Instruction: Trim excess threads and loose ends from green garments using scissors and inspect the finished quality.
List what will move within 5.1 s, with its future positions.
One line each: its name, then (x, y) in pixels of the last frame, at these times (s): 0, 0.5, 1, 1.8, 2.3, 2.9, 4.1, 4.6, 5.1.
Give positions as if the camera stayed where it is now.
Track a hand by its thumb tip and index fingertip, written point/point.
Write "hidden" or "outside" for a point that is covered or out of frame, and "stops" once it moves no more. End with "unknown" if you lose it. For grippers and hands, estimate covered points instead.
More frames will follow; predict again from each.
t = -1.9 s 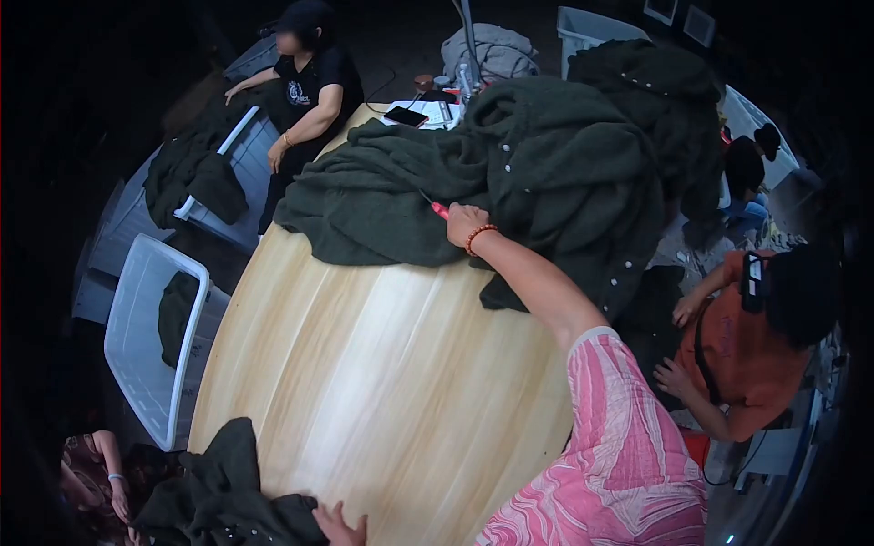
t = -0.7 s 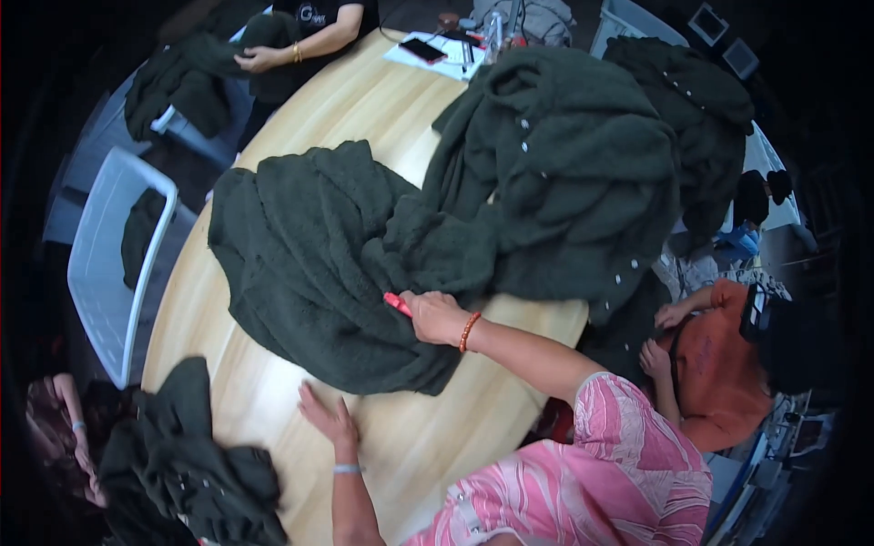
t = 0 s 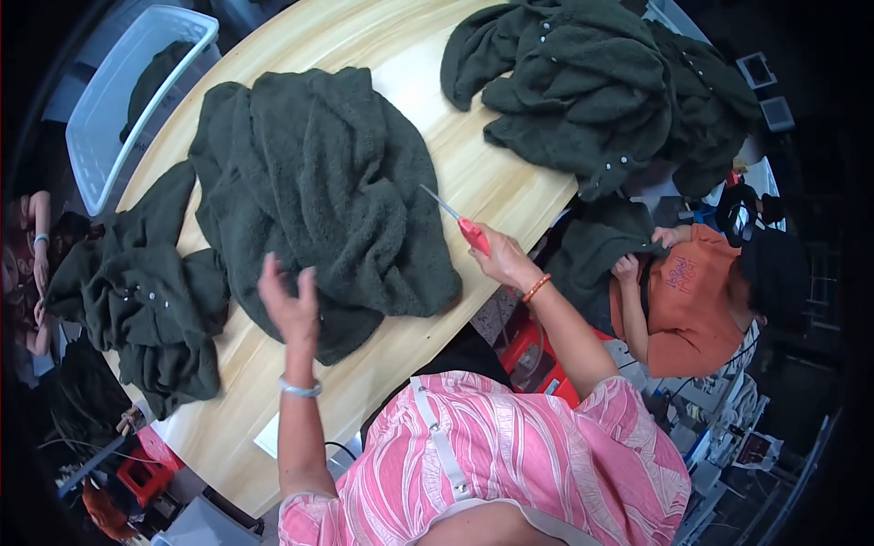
red-handled trimming tool: (464, 225) (467, 261) (435, 371) (420, 364) (446, 374) (476, 325) (460, 286) (426, 205) (392, 183)
dark green buttoned cardigan: (335, 198) (325, 206) (332, 217) (332, 217) (332, 217) (331, 206) (313, 203) (304, 154) (291, 187)
left hand: (310, 272)/(273, 257) (362, 263)/(363, 240) (387, 412)/(385, 396) (378, 396)/(375, 391) (387, 417)/(387, 411) (398, 266)/(377, 226) (346, 254)/(341, 258) (236, 166)/(262, 126) (117, 228)/(135, 197)
right hand: (473, 248)/(470, 224) (475, 287)/(473, 262) (457, 387)/(441, 366) (446, 361)/(448, 355) (468, 397)/(472, 385) (482, 353)/(485, 352) (480, 300)/(488, 291) (424, 237)/(438, 220) (414, 205)/(424, 188)

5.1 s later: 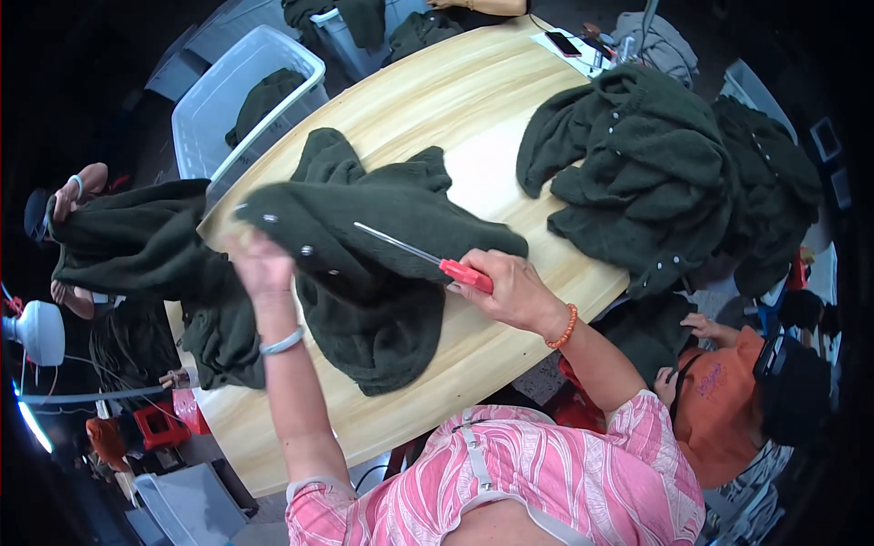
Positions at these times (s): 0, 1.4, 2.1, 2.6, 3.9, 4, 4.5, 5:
red-handled trimming tool: (445, 266) (393, 295) (381, 301) (365, 274) (432, 320) (429, 326) (476, 263) (477, 286)
dark green buttoned cardigan: (376, 239) (418, 252) (412, 255) (419, 251) (418, 252) (419, 252) (388, 205) (399, 224)
left hand: (223, 235)/(243, 216) (331, 249)/(334, 242) (339, 265)/(338, 256) (316, 231)/(324, 226) (353, 260)/(357, 251) (353, 259)/(359, 250) (309, 154)/(318, 144) (394, 293)/(393, 291)
right hand: (458, 287)/(470, 275) (407, 310)/(416, 299) (395, 320)/(406, 308) (379, 294)/(393, 285) (450, 342)/(460, 330) (448, 347)/(458, 333) (482, 286)/(490, 276) (483, 307)/(493, 299)

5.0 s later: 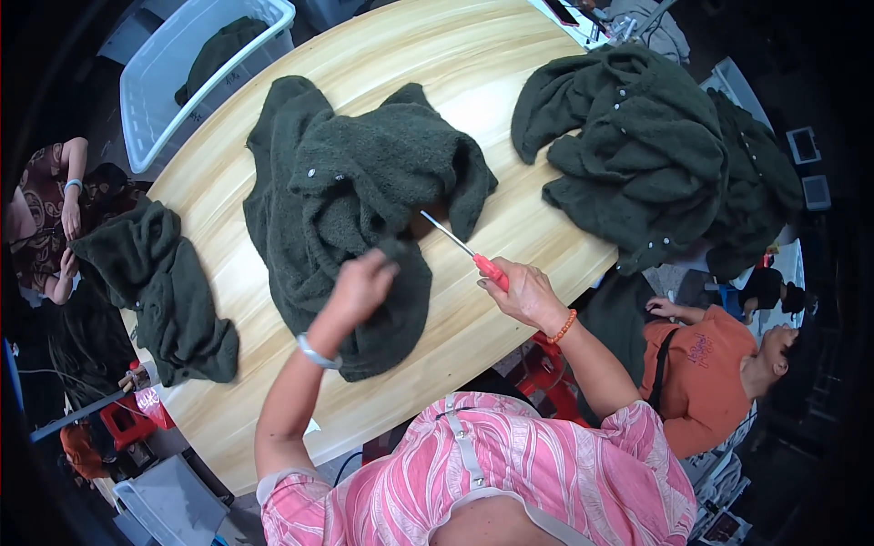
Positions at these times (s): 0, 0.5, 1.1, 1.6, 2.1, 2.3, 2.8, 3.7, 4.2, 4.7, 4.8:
red-handled trimming tool: (477, 259) (488, 246) (470, 201) (416, 135) (457, 245) (457, 260) (470, 259) (472, 263) (452, 276) (446, 296) (450, 296)
dark green buttoned cardigan: (376, 184) (353, 198) (339, 255) (385, 183) (368, 182) (383, 170) (379, 163) (375, 161) (372, 162) (372, 170) (372, 174)
left hand: (382, 268)/(379, 265) (228, 277)/(242, 244) (180, 415)/(168, 339) (292, 338)/(287, 302) (401, 313)/(386, 297) (426, 283)/(399, 251) (415, 251)/(392, 234) (404, 231)/(406, 230) (393, 233)/(395, 229) (387, 245)/(391, 239) (388, 258)/(393, 256)
right hand: (485, 283)/(494, 274) (490, 273)/(498, 265) (463, 218)/(466, 199) (452, 131)/(450, 127) (475, 265)/(483, 256) (475, 280)/(483, 270) (485, 280)/(491, 270) (488, 286)/(495, 279) (472, 302)/(478, 292) (467, 317)/(473, 308) (470, 315)/(477, 306)

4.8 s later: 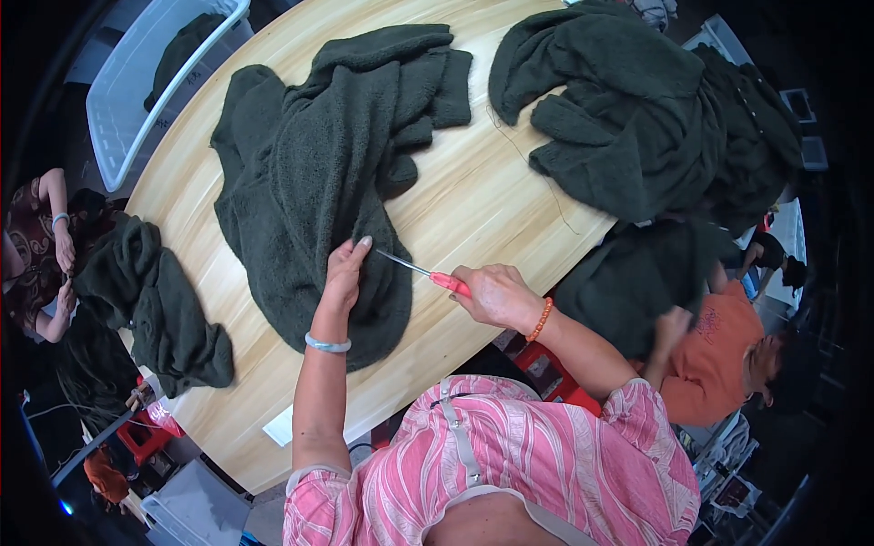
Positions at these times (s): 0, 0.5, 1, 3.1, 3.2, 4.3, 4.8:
red-handled trimming tool: (434, 277) (431, 302) (441, 315) (544, 198) (544, 191) (448, 291) (438, 326)
dark green buttoned cardigan: (344, 153) (346, 164) (343, 172) (605, 113) stops
dark green buttoned cardigan: (259, 218) (259, 218) (259, 218) (298, 211) (295, 214) (341, 185) (344, 190)
left hand: (367, 241)/(373, 238) (369, 260)/(373, 261) (362, 315)/(356, 302) (306, 265)/(284, 255) (336, 264)/(313, 247) (385, 275)/(373, 262) (375, 282)/(364, 275)
right hand: (458, 296)/(465, 285) (454, 327)/(462, 315) (461, 333)/(466, 320) (547, 225)/(547, 201) (545, 220)/(545, 194) (472, 315)/(473, 301) (466, 336)/(465, 322)

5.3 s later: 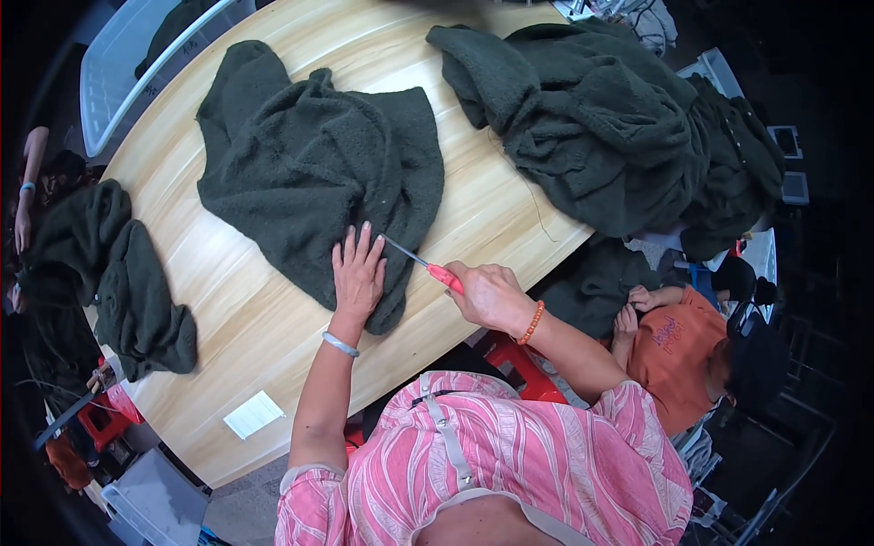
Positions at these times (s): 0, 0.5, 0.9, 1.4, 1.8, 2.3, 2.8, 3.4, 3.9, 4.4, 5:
red-handled trimming tool: (432, 269) (423, 263) (439, 244) (430, 271) (440, 275) (474, 231) (444, 251) (447, 255) (441, 253) (442, 254) (429, 289)
dark green buttoned cardigan: (325, 177) (326, 174) (320, 170) (324, 173) (324, 170) (237, 206) (240, 212) (189, 231) (262, 239) (279, 232) (269, 227)
left hand: (383, 263)/(380, 241) (378, 267)/(384, 249) (383, 212)/(376, 200) (374, 209)/(372, 206) (373, 211)/(371, 209) (120, 349)/(121, 338) (315, 265)/(295, 238) (146, 347)/(151, 313) (277, 340)/(284, 336) (354, 338)/(340, 324) (369, 256)/(357, 228)
right hand: (453, 291)/(456, 278) (446, 287)/(450, 273) (462, 268)/(467, 257) (455, 289)/(459, 277) (461, 305)/(462, 292) (483, 257)/(489, 241) (457, 275)/(461, 258) (460, 277)/(462, 262) (452, 276)/(453, 259) (456, 276)/(456, 259) (451, 307)/(456, 295)

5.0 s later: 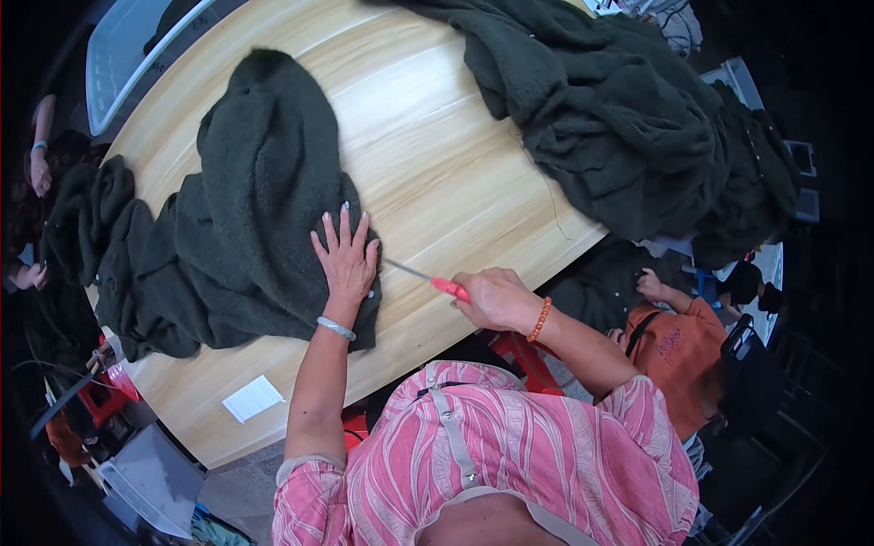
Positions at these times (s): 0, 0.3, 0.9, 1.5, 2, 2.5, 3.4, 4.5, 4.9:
red-handled trimming tool: (437, 283) (435, 306) (427, 260) (435, 291) (437, 300) (449, 330) (507, 163) (502, 201) (482, 254)
dark green buttoned cardigan: (273, 212) (274, 209) (279, 213) (280, 216) (278, 220) (250, 227) (155, 255) (201, 141) (201, 141)
dark green knit cardigan: (492, 25) (492, 25) (492, 25) (492, 25) (492, 25) (492, 25) (492, 25) outside (410, 14)
left hand: (376, 244)/(365, 215) (369, 240)/(363, 213) (364, 229)/(345, 199) (365, 222)/(360, 193) (362, 221)/(357, 193) (369, 294)/(366, 266) (78, 300)/(60, 329) (477, 47)/(492, 20) (318, 89)/(323, 72)
right hand: (459, 302)/(464, 290) (459, 319)/(464, 307) (445, 282)/(452, 269) (457, 316)/(466, 306) (457, 326)/(464, 315) (467, 342)/(473, 332) (500, 185)/(510, 179) (520, 222)/(513, 199) (495, 263)/(484, 253)

